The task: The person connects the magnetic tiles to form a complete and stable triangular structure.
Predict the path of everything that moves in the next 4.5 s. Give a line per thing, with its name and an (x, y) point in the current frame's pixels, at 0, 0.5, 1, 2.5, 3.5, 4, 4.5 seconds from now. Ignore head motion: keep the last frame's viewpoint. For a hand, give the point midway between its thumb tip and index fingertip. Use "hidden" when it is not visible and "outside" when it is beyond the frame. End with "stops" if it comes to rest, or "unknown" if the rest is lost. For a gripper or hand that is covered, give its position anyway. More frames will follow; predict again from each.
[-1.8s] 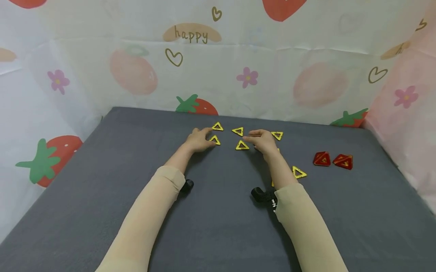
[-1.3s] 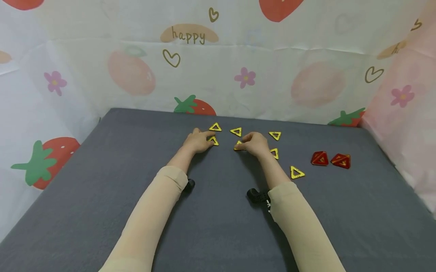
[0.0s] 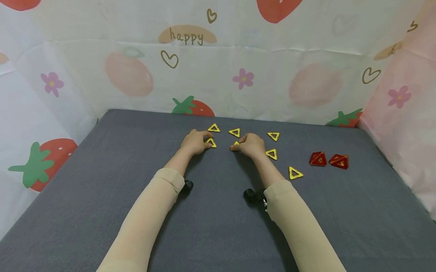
yellow and red triangular magnetic tile: (236, 145) (236, 145) (240, 146) (225, 194) (227, 198) stops
yellow and red triangular magnetic tile: (211, 144) (211, 143) (211, 143) (211, 144) (210, 143) (209, 145) (211, 154)
right hand: (231, 147) (231, 147) (234, 144) (221, 185) (224, 190) stops

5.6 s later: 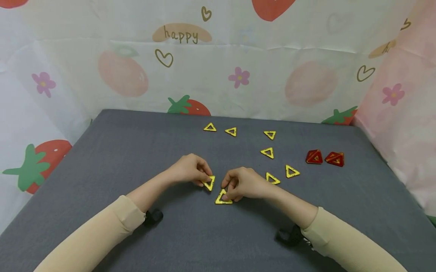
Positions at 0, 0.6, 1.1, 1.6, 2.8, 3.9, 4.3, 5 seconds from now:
yellow and red triangular magnetic tile: (210, 183) (213, 189) (216, 193) stops
left hand: (209, 175) (210, 180) (214, 184) (218, 187) (219, 190) stops
right hand: (220, 190) (221, 193) (222, 192) (222, 191) (223, 192) (242, 166) (261, 165) (263, 176)

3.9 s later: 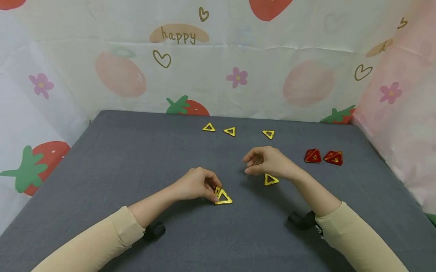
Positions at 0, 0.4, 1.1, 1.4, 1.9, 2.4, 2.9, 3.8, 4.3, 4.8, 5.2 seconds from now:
yellow and red triangular magnetic tile: (270, 180) (270, 180) (269, 179) (268, 178) (264, 179) (257, 180) (245, 182) (232, 189) (230, 191) (228, 192) (228, 194)
right hand: (240, 165) (260, 165) (262, 176) (262, 176) (261, 176) (253, 176) (242, 179) (230, 186) (228, 188) (226, 190) (224, 190)

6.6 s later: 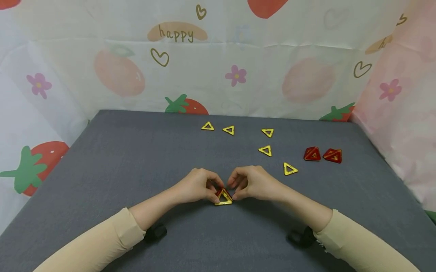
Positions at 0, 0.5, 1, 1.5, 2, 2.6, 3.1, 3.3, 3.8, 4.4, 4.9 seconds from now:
yellow and red triangular magnetic tile: (290, 169) (290, 169) (290, 169) (289, 169) (289, 168) (287, 166) (272, 168) (265, 172) (248, 184) (231, 200) (227, 200)
right hand: (228, 188) (258, 165) (278, 165) (279, 165) (277, 168) (277, 163) (266, 167) (260, 170) (244, 178) (229, 193) (223, 194)

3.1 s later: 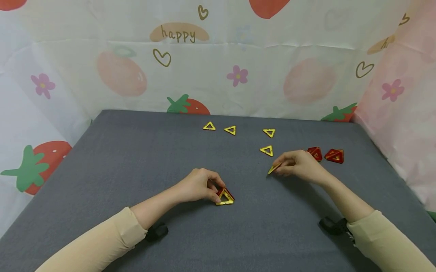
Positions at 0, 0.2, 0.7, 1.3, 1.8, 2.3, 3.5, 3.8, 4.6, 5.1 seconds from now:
yellow and red triangular magnetic tile: (225, 199) (225, 199) (225, 199) (224, 199) (224, 200) (224, 200) (226, 200) (226, 200) (226, 200) (233, 195)
yellow and red triangular magnetic tile: (221, 193) (221, 194) (221, 194) (221, 194) (221, 194) (221, 195) (222, 196) (223, 196) (223, 196) (230, 192)
yellow and red triangular magnetic tile: (274, 168) (266, 172) (249, 184) (232, 199) (228, 199) (226, 201) (227, 199) (227, 198) (226, 200) (235, 195)
left hand: (220, 191) (220, 191) (221, 191) (221, 191) (221, 190) (221, 191) (218, 200) stops
right hand: (268, 167) (261, 170) (245, 178) (230, 193) (224, 194) (221, 193) (227, 195) (228, 196) (228, 197) (236, 191)

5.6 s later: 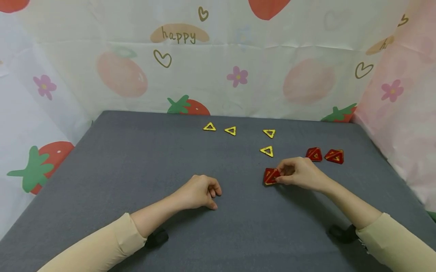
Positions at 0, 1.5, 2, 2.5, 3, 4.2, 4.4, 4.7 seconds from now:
yellow and red triangular magnetic tile: (271, 179) (321, 176) stops
yellow and red triangular magnetic tile: (268, 175) (318, 173) stops
yellow and red triangular magnetic tile: (273, 173) (323, 171) stops
yellow and red triangular magnetic tile: (272, 178) (322, 175) stops
right hand: (270, 176) (316, 173) (315, 163) (291, 154) (265, 148) stops

